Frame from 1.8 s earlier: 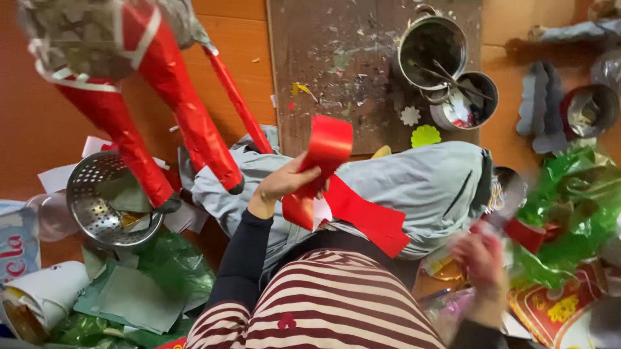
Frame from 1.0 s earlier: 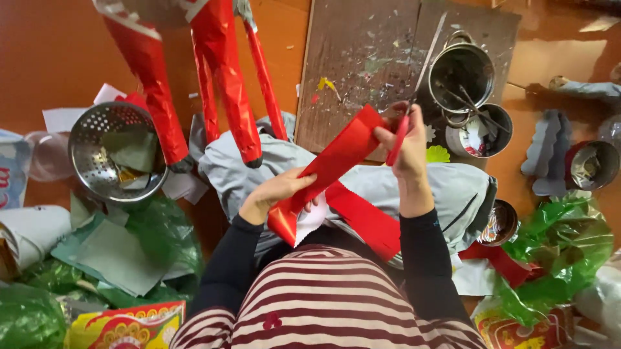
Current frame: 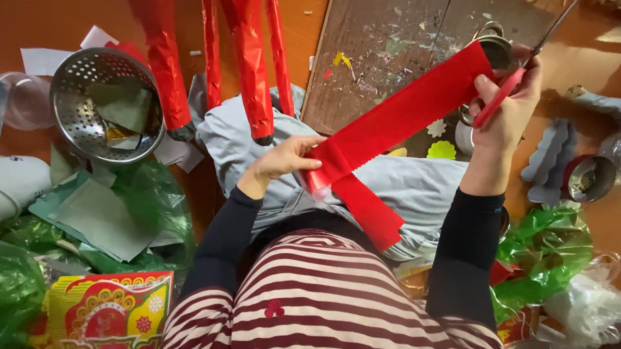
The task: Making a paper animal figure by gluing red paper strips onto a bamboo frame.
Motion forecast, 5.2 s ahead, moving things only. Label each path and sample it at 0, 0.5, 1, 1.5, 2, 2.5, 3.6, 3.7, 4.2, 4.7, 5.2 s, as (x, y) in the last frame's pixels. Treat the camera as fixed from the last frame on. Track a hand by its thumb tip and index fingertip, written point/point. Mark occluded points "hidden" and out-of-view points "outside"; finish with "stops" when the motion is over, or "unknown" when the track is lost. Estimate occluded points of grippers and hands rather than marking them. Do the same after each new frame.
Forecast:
red-handled scissors: (524, 68) (384, 186) (364, 175) (368, 174) (379, 128) (620, 119) (373, 185) (373, 185) (374, 182) (430, 185) (503, 151)
red paper strip with white back: (398, 116) (323, 125) (324, 145) (327, 147) (348, 144) (446, 116) (345, 150) (345, 151) (342, 148) (328, 151) (326, 155)
left hand: (320, 167)/(338, 145) (315, 136)/(322, 105) (318, 148)/(332, 111) (322, 145)/(333, 107) (340, 157)/(348, 113) (342, 166)/(353, 151) (337, 156)/(349, 130) (336, 156)/(349, 130) (334, 153)/(347, 129) (322, 149)/(334, 127) (327, 155)/(337, 133)
right hand: (482, 77)/(516, 51) (386, 199)/(377, 193) (365, 191)/(357, 183) (363, 185)/(359, 181) (355, 148)/(369, 125) (558, 103)/outside (364, 204)/(361, 189) (365, 203)/(361, 189) (365, 194)/(364, 187) (424, 171)/(429, 161) (500, 160)/(508, 156)

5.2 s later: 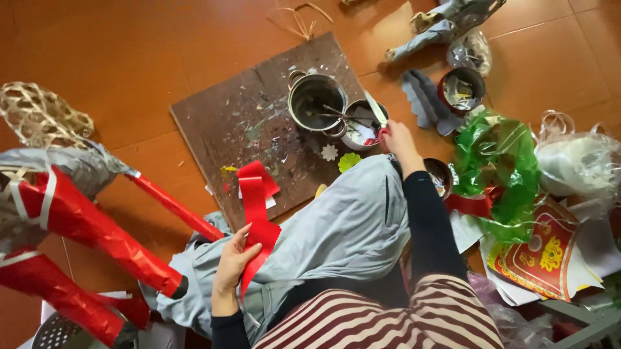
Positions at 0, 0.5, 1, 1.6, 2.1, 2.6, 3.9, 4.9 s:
glue brush: hidden hidden hidden hidden hidden hidden (339, 118) (330, 107)
red paper strip with white back: (258, 247) (287, 239) (275, 246) (297, 189) (302, 170) stops
left hand: (260, 246)/(255, 223) (283, 243)/(283, 219) (259, 244)/(274, 234) (273, 233)/(272, 222) (258, 212)/(245, 203) (251, 200)/(248, 201) (258, 220)/(258, 207) (265, 203)/(262, 199)
right hand: (388, 130)/(390, 123) (306, 232)/(287, 205) (282, 212)/(279, 207) (294, 160)/(289, 144) (262, 194)/(265, 193) (246, 164)/(245, 152) (277, 194)/(278, 194) (341, 127)/(339, 124)

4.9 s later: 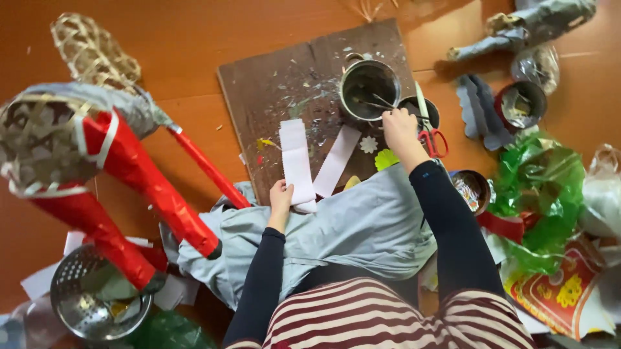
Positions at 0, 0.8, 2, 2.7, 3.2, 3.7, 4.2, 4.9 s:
glue brush: (384, 103) (356, 121) (297, 202) (282, 160) (279, 150) (338, 145) hidden hidden
red paper strip with white back: (295, 155) (284, 164) (281, 162) (283, 164) (279, 165) (277, 173) (265, 190) (96, 154)
left hand: (293, 183)/(291, 179) (285, 181)/(284, 178) (286, 189)/(290, 186) (287, 190)/(291, 187) (282, 203)/(284, 190) (280, 202)/(281, 195) (246, 211)/(239, 209) (14, 212)/(31, 209)
right hand: (389, 125)/(388, 121) (359, 145)/(354, 143) (326, 218)/(317, 211) (306, 178)/(296, 166) (301, 170)/(292, 160) (335, 142)/(332, 141) (269, 196)/(261, 184) (126, 126)/(126, 130)

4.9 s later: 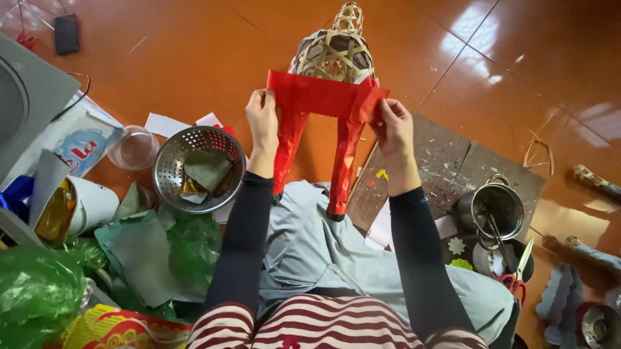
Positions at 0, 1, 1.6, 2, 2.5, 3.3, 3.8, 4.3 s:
glue brush: hidden hidden hidden hidden (495, 231) (471, 216) (466, 216) (391, 190)
red paper strip with white back: hidden hidden hidden hidden (393, 207) (389, 207) (382, 199) (376, 199)
left hand: (269, 90)/(275, 96) (279, 80)/(296, 80) (278, 93)/(291, 89) (271, 113)/(272, 95) (369, 224)/(371, 219) (372, 225)/(364, 227) (367, 224)/(365, 222) (362, 225)/(361, 217)
right hand: (384, 100)/(380, 102) (371, 100)/(336, 107) (373, 105)/(377, 83) (373, 126)/(373, 110) (384, 215)/(383, 208) (457, 236)/(464, 231) (454, 235)/(443, 231) (401, 216)/(396, 201)

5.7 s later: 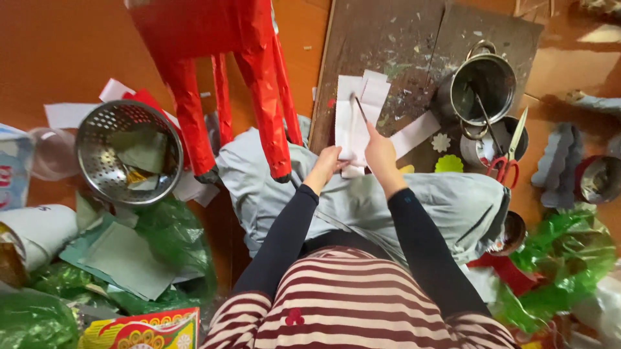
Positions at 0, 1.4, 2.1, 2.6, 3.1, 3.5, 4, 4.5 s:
glue brush: (361, 111) (470, 127) stops
bamboo animal figure with red legs: (213, 34) (213, 34) (213, 34) outside (196, 5) (195, 2) (197, 10) (202, 9)
red paper strip with white back: (348, 116) (351, 134) outside outside outside outside (199, 1) outside
left hand: (341, 146)/(347, 148) (327, 156)/(322, 151) (90, 19)/outside (125, 30)/outside (145, 30)/(146, 1) (121, 29)/(118, 2) (121, 28)/(145, 7) (115, 33)/(140, 11)
right hand: (372, 140)/(366, 121) (361, 130)/(362, 114) outside outside outside (269, 6)/outside (254, 2)/outside (279, 11)/(246, 5)

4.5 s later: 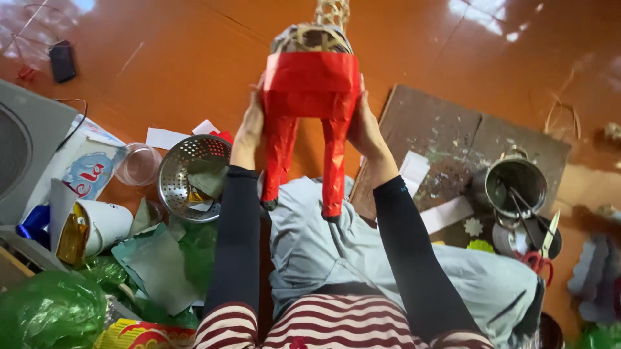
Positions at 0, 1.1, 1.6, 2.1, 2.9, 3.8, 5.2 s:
glue brush: (519, 211) (531, 204) (505, 199) (459, 199) (400, 230) (405, 165) (510, 228)
red paper strip with white back: hidden (397, 189) (394, 185) (390, 186) (391, 185) (384, 184) (410, 183)
left hand: (251, 87)/(267, 77) (382, 216)/(375, 204) (383, 207)/(386, 202) (379, 203)/(384, 205) (377, 206)/(381, 207) (371, 204)/(376, 204) (400, 189)/(401, 182)
right hand: (366, 92)/(341, 85) (519, 215)/(520, 213) (486, 222)/(492, 217) (453, 215)/(450, 206) (410, 260)/(408, 252) (402, 195)/(400, 178) (404, 181)/(405, 169)

